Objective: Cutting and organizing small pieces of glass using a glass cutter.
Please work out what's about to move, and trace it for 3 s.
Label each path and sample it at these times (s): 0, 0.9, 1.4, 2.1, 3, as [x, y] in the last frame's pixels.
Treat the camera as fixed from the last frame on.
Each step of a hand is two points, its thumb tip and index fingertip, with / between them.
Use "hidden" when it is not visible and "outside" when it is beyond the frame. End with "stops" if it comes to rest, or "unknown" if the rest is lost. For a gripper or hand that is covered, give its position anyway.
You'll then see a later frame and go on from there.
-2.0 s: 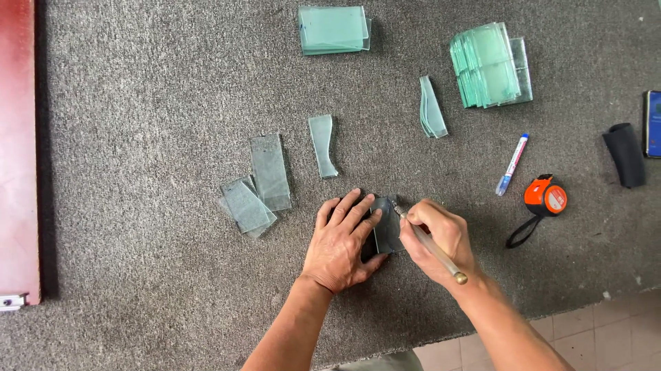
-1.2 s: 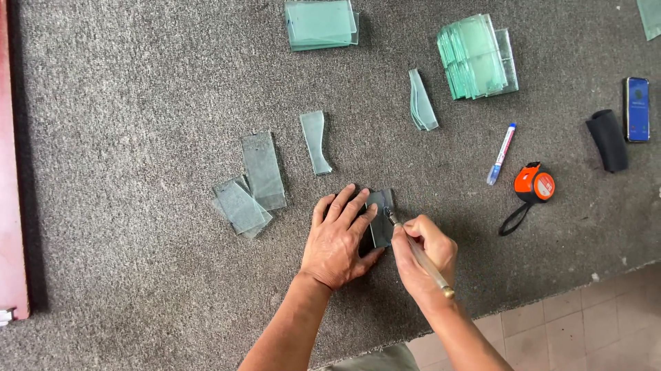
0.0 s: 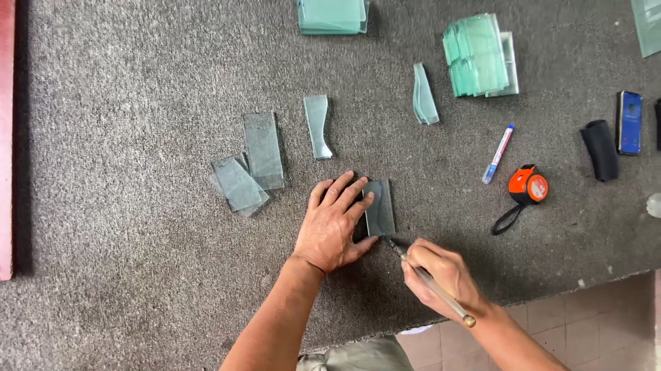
glass cutter with brass end: [431, 282] [445, 256] [454, 260] [453, 224] [458, 168]
small clear glass piece: [375, 209] [444, 215] [472, 218] [440, 204] [313, 130]
left hand: [371, 238]/[369, 195] [392, 252]/[402, 201] [399, 251]/[404, 208] [403, 220]/[395, 242] [306, 156]/[304, 165]
right hand: [406, 265]/[417, 272] [422, 258]/[415, 264] [429, 261]/[419, 265] [402, 226]/[410, 243] [429, 171]/[439, 172]

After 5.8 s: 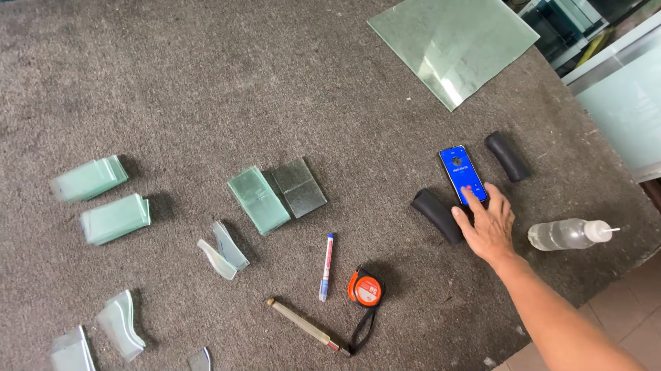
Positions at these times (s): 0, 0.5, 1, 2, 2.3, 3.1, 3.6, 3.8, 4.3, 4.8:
glass cutter with brass end: [307, 326] [307, 326] [302, 316] [290, 306] [291, 307] [288, 308] [294, 315] [296, 319] outside outside
small clear glass piece: [114, 218] [114, 218] [114, 218] [114, 218] [116, 223] [159, 336] outside outside stops
right hand: [456, 208]/[466, 189] [350, 335]/[343, 309] [317, 313]/[313, 292] [311, 315]/[309, 294] [312, 318]/[311, 296] [308, 318]/[305, 295] [309, 315]/[307, 294] [309, 315]/[307, 295] [283, 364]/[284, 361] outside

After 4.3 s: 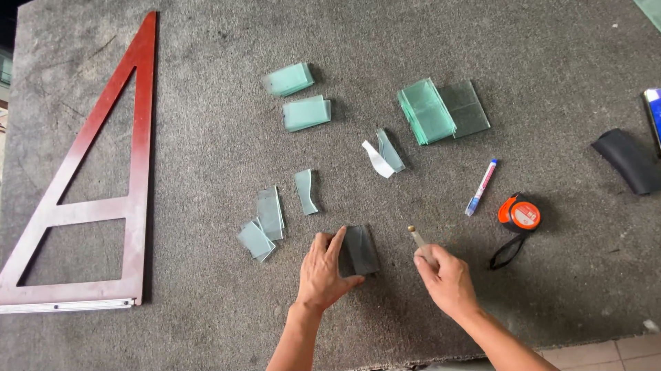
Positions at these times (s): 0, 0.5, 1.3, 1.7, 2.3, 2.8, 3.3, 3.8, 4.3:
glass cutter with brass end: [426, 251] [392, 248] [392, 249] [412, 243] [397, 242] [397, 241] [385, 246] [374, 246] [365, 245]
small clear glass piece: [359, 250] [360, 250] [359, 247] [348, 242] [351, 244] [355, 246] [352, 245] stops
left hand: [360, 279]/[342, 226] [360, 280]/[341, 224] [362, 276]/[345, 225] [355, 273]/[337, 226] [356, 276]/[342, 231] [358, 276]/[347, 242] [357, 272]/[346, 238] stops
right hand: [418, 260]/[418, 259] [382, 259]/[382, 259] [380, 264]/[383, 262] [405, 240]/[391, 249] [379, 243]/[379, 236] [378, 239]/[372, 237] [368, 242]/[368, 233] [360, 241]/[361, 237] [353, 238]/[355, 236]

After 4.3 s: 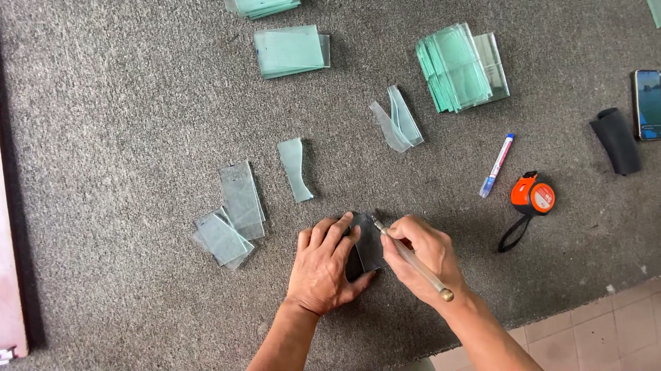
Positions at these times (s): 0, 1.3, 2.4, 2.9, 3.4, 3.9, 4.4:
glass cutter with brass end: [412, 259] [407, 275] [424, 305] [459, 308] [428, 256] [433, 263] [425, 297]
small clear glass piece: [368, 243] [366, 240] [373, 242] [380, 249] [400, 268] [402, 266] [413, 264]
left hand: [369, 273]/[357, 227] [370, 272]/[358, 228] [376, 272]/[362, 226] [381, 273]/[367, 228] [410, 301]/[374, 242] [379, 281]/[379, 301] [388, 279]/[382, 302]
right hand: [384, 240]/[392, 241] [385, 251]/[392, 259] [396, 286]/[406, 295] [431, 296]/[439, 299] [404, 269]/[407, 276] [437, 263]/[423, 276] [429, 298]/[430, 307]

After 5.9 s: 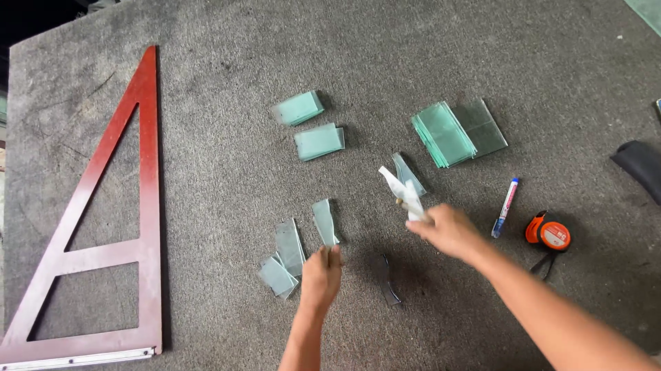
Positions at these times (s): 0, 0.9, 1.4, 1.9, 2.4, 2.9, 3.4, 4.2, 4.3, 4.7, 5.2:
glass cutter with brass end: [421, 216] [471, 266] [468, 258] [467, 264] [433, 279] [407, 267] [398, 278] [442, 323] [428, 315] [407, 299] [400, 301]
small clear glass piece: [325, 224] [329, 214] [322, 237] stops
curved glass offcut: [412, 198] [399, 181] stops
small clear glass piece: [318, 141] [318, 141] [325, 143] [336, 151] [396, 289] [386, 286] [378, 294] [376, 294] [376, 293] [374, 296] [373, 298]
left hand: [336, 250]/[342, 264] [337, 222]/[323, 206] [319, 164]/[322, 137] [335, 171]/[321, 149] [393, 291]/[398, 295] [386, 326]/[349, 280] [383, 328]/[351, 267] [381, 325]/[361, 285] [383, 328]/[364, 289] stops
right hand: [412, 228]/[424, 237] [466, 271]/[475, 265] [464, 263]/[470, 255] [464, 267]/[468, 263] [416, 296]/[416, 301] [399, 282]/[402, 293] [394, 289]/[398, 290] [413, 310]/[414, 309] [398, 300]/[397, 300] [380, 286]/[382, 288] [377, 286]/[381, 291]

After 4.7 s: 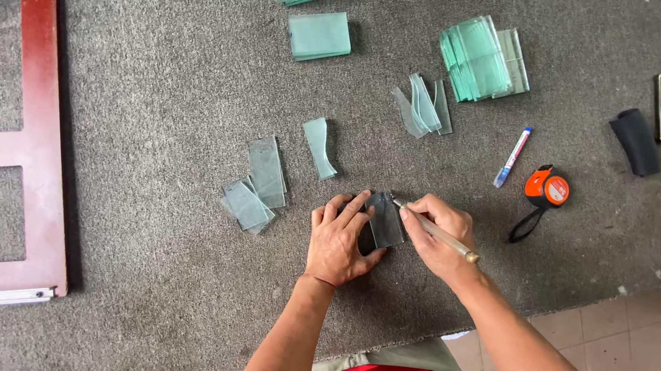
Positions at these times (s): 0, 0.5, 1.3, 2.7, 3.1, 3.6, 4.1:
glass cutter with brass end: [436, 231] [426, 231] [429, 228] [414, 256] [422, 267] [431, 277] [444, 289]
right hand: [406, 211]/[407, 214] [400, 210]/[404, 217] [401, 208]/[406, 217] [391, 231]/[397, 244] [395, 243]/[403, 253] [403, 257]/[413, 264] [412, 270]/[424, 279]

